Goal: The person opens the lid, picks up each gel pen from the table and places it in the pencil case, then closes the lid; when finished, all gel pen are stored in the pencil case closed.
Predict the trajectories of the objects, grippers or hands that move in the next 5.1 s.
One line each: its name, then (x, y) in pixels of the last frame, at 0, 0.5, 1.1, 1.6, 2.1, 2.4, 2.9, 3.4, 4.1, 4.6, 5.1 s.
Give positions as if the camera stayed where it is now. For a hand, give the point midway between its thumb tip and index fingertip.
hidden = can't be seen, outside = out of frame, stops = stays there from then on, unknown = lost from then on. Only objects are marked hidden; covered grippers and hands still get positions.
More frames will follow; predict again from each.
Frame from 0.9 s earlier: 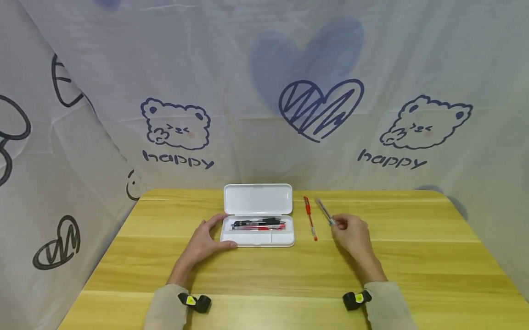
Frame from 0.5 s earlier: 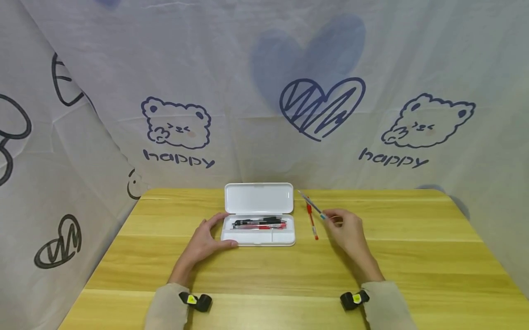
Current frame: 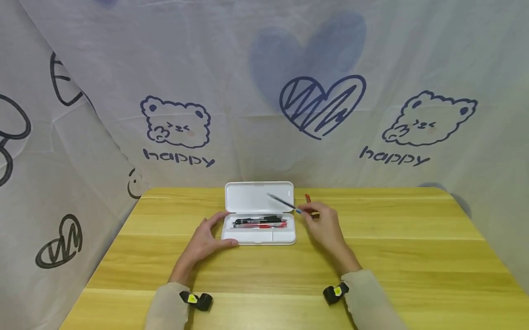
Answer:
blue gel pen: (285, 203) (263, 212) stops
red gel pen: (312, 212) (312, 212) (312, 212) (312, 212) (312, 212) (311, 218) (312, 214) (307, 203) (269, 214) (260, 226) (260, 226)
right hand: (297, 208) (276, 210) (269, 211) (284, 206) (306, 203) (310, 213) (315, 219) (314, 210) (283, 217) (273, 222) (271, 223)

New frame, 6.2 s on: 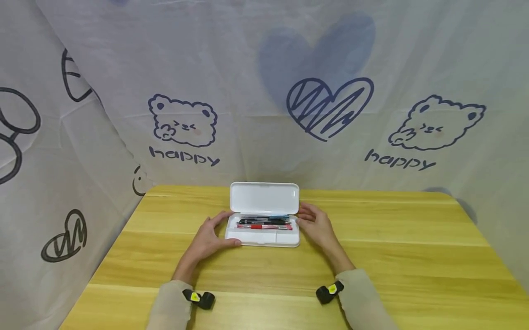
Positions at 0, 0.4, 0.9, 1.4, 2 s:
white pencil case lid: (264, 198) (264, 199) (262, 207) (261, 222) (263, 227)
right hand: (296, 209) (293, 210) (297, 210) (293, 215) (292, 220)

